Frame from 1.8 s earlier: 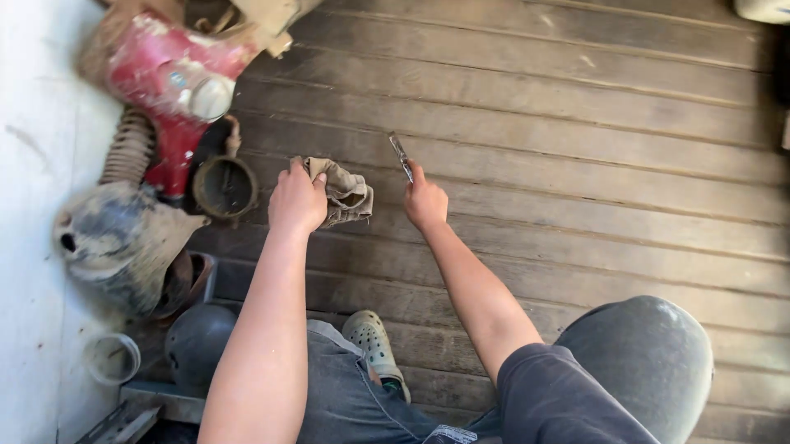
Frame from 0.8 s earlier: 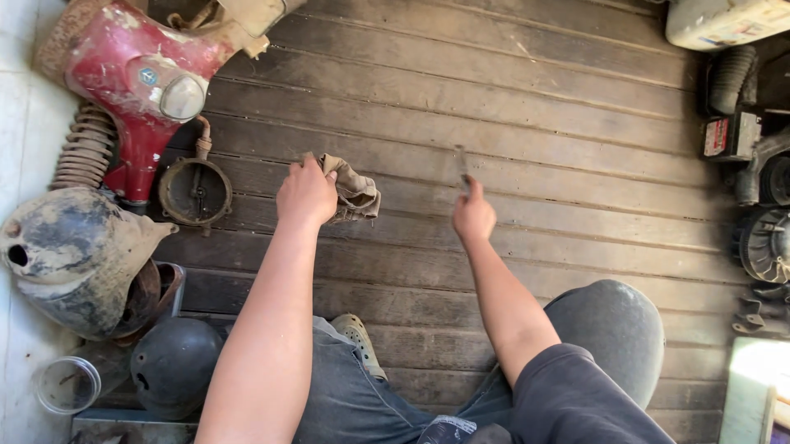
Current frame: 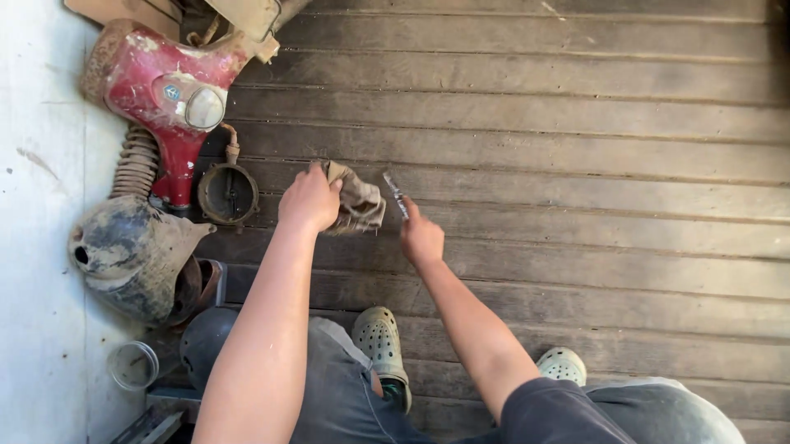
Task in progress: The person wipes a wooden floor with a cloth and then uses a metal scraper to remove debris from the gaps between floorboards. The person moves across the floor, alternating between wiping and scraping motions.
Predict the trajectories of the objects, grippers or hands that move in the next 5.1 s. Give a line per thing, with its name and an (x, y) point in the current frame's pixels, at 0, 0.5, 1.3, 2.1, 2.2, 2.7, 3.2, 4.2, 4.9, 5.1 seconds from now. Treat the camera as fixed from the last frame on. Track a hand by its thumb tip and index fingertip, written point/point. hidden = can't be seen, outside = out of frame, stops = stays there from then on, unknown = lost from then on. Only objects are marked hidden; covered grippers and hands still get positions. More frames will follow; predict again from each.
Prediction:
dirty brown cloth: (354, 200) (355, 226) (392, 223) (491, 234) (501, 232) (493, 252) (480, 254) (507, 239) (588, 254) (590, 254)
thin metal scraper: (396, 196) (500, 193) (517, 188) (611, 198) (627, 205) (653, 215) (617, 211) (665, 211) outside (746, 223)
left hand: (339, 180)/(318, 173) (339, 204)/(321, 195) (383, 201)/(363, 189) (494, 218)/(480, 200) (505, 213)/(491, 194) (502, 233)/(491, 229) (486, 232)/(478, 234) (510, 215)/(502, 216) (588, 233)/(580, 235) (589, 232)/(582, 235)
right hand: (411, 220)/(410, 200) (493, 222)/(502, 204) (515, 217)/(523, 198) (631, 213)/(618, 204) (649, 217)/(636, 207) (674, 245)/(669, 229) (618, 240)/(624, 222) (660, 240)/(672, 224) (780, 241)/outside (745, 246)/(762, 234)

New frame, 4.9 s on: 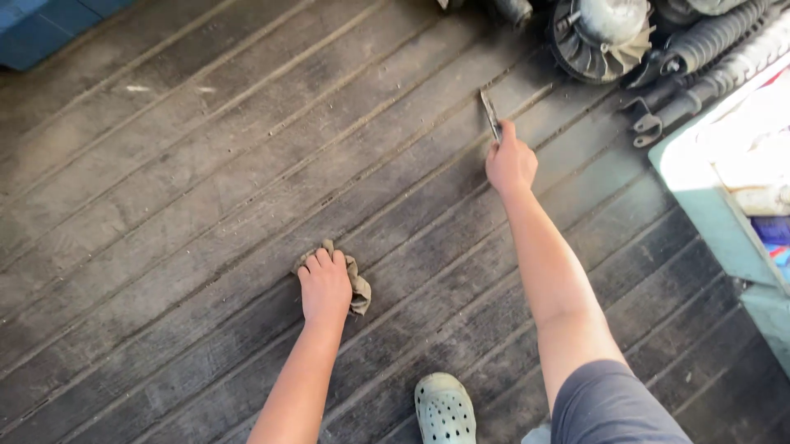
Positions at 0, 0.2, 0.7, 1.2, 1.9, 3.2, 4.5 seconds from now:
dirty brown cloth: (353, 282) (353, 281) (353, 281) (305, 303) (308, 303) (211, 386) outside
thin metal scraper: (491, 117) (458, 152) (433, 170) (413, 182) (444, 153) (286, 260) (168, 405)
left hand: (336, 265)/(334, 271) (336, 264)/(334, 270) (337, 263)/(334, 269) (290, 287)/(280, 288) (286, 286)/(285, 290) (187, 361)/(189, 359) outside
right hand: (494, 147)/(500, 130) (472, 172)/(475, 152) (449, 194)/(450, 173) (426, 205)/(427, 186) (445, 183)/(449, 166) (307, 280)/(307, 261) (197, 421)/(186, 403)

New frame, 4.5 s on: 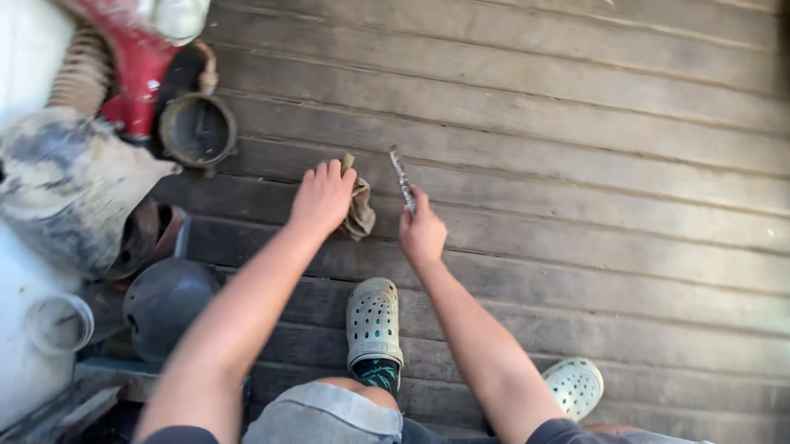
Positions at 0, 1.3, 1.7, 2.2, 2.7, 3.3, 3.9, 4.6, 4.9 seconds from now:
dirty brown cloth: (357, 207) (373, 200) (373, 199) (320, 199) (322, 198) (330, 196) (337, 194) (344, 199) (344, 196)
thin metal scraper: (402, 181) (417, 191) (512, 204) (333, 164) (429, 190) (451, 181) (381, 172) (359, 172) (485, 202)
left hand: (352, 185)/(344, 181) (362, 176)/(358, 180) (362, 175)/(358, 178) (296, 179)/(295, 182) (300, 177)/(298, 181) (311, 175)/(303, 177) (315, 172)/(314, 175) (325, 172)/(322, 175) (327, 172)/(322, 175)
right hand: (409, 210)/(414, 192) (426, 220)/(430, 202) (511, 231)/(517, 215) (347, 188)/(348, 174) (426, 216)/(430, 199) (451, 209)/(456, 192) (391, 198)/(393, 181) (374, 197)/(376, 183) (481, 230)/(488, 212)

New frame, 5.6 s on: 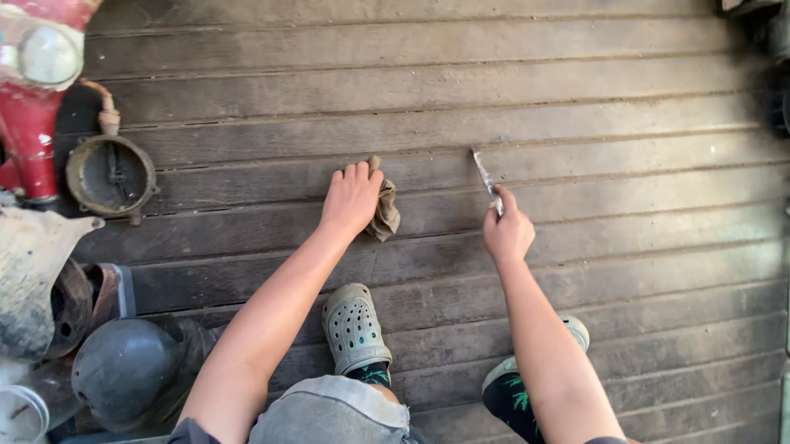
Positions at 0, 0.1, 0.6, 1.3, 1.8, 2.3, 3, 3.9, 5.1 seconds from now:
dirty brown cloth: (384, 207) (399, 209) (403, 210) (402, 213) (398, 204) (454, 217) (497, 227) (493, 243) (460, 272)
thin metal scraper: (486, 180) (486, 179) (506, 181) (516, 178) (486, 182) (536, 184) (600, 172) (649, 213) (593, 224)
left hand: (373, 186)/(369, 186) (389, 185)/(384, 185) (401, 190)/(389, 181) (401, 183)/(394, 182) (398, 188)/(387, 173) (472, 190)/(462, 187) (498, 203)/(488, 204) (501, 215)/(490, 215) (460, 255)/(449, 243)
right hand: (488, 209)/(491, 191) (485, 209)/(489, 191) (508, 207)/(513, 188) (523, 208)/(528, 191) (496, 207)/(497, 190) (547, 209)/(551, 192) (595, 205)/(602, 188) (636, 233)/(650, 219) (580, 249)/(596, 235)

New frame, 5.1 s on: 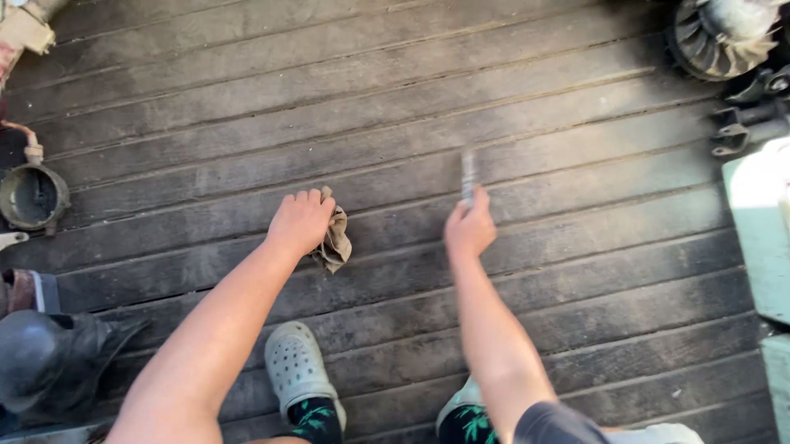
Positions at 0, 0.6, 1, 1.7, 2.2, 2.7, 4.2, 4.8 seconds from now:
dirty brown cloth: (333, 238) (263, 239) (249, 251) (251, 251) (249, 253) (259, 249) (225, 253) (201, 269)
thin metal scraper: (468, 178) (397, 193) (377, 198) (321, 212) (333, 210) (342, 208) (274, 220) (254, 217)
left hand: (330, 221)/(319, 211) (256, 220)/(244, 216) (241, 233)/(229, 226) (242, 232)/(231, 225) (241, 233)/(231, 227) (252, 233)/(241, 226) (211, 235)/(201, 232) (186, 253)/(177, 253)
right hand: (461, 206)/(473, 188) (399, 219)/(406, 202) (379, 226)/(384, 208) (334, 236)/(336, 218) (343, 233)/(346, 215) (346, 234)/(349, 214) (282, 242)/(282, 224) (264, 238)/(266, 224)

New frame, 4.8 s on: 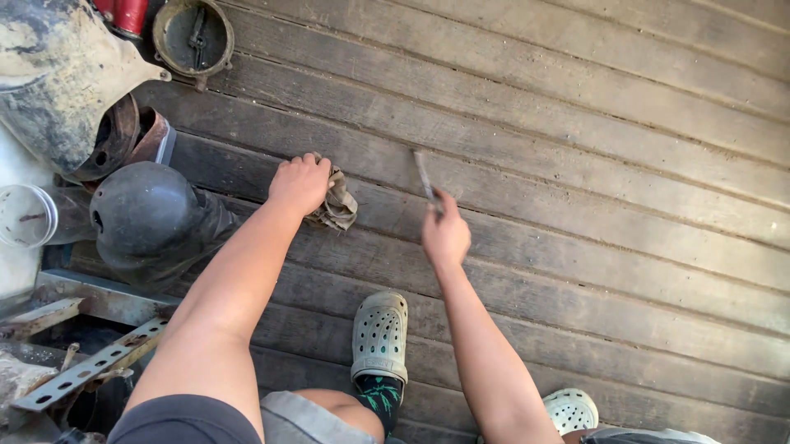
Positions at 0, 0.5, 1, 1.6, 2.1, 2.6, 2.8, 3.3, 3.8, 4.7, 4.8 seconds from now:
dirty brown cloth: (336, 201) (337, 207) (339, 200) (339, 199) (416, 221) (423, 226) (458, 242) (501, 258) (490, 258) (614, 254) (684, 242)
thin metal scraper: (426, 181) (313, 132) (392, 165) (495, 200) (532, 214) (592, 255) (526, 257) (587, 277) (617, 283) (664, 326) (738, 354)
left hand: (331, 180)/(319, 174) (325, 178)/(318, 178) (325, 182)/(320, 177) (332, 188)/(325, 175) (413, 207)/(408, 191) (422, 215)/(418, 199) (453, 233)/(459, 215) (503, 241)/(505, 231) (490, 244)/(496, 233) (629, 231)/(590, 196) (694, 218)/(632, 193)
right hand: (428, 207)/(432, 193) (330, 155)/(330, 143) (396, 192)/(402, 177) (491, 226)/(498, 210) (528, 240)/(536, 223) (573, 281)/(591, 268) (526, 288)/(538, 269) (574, 303)/(592, 290) (607, 310)/(623, 298) (656, 357)/(658, 338) (728, 392)/(730, 369)

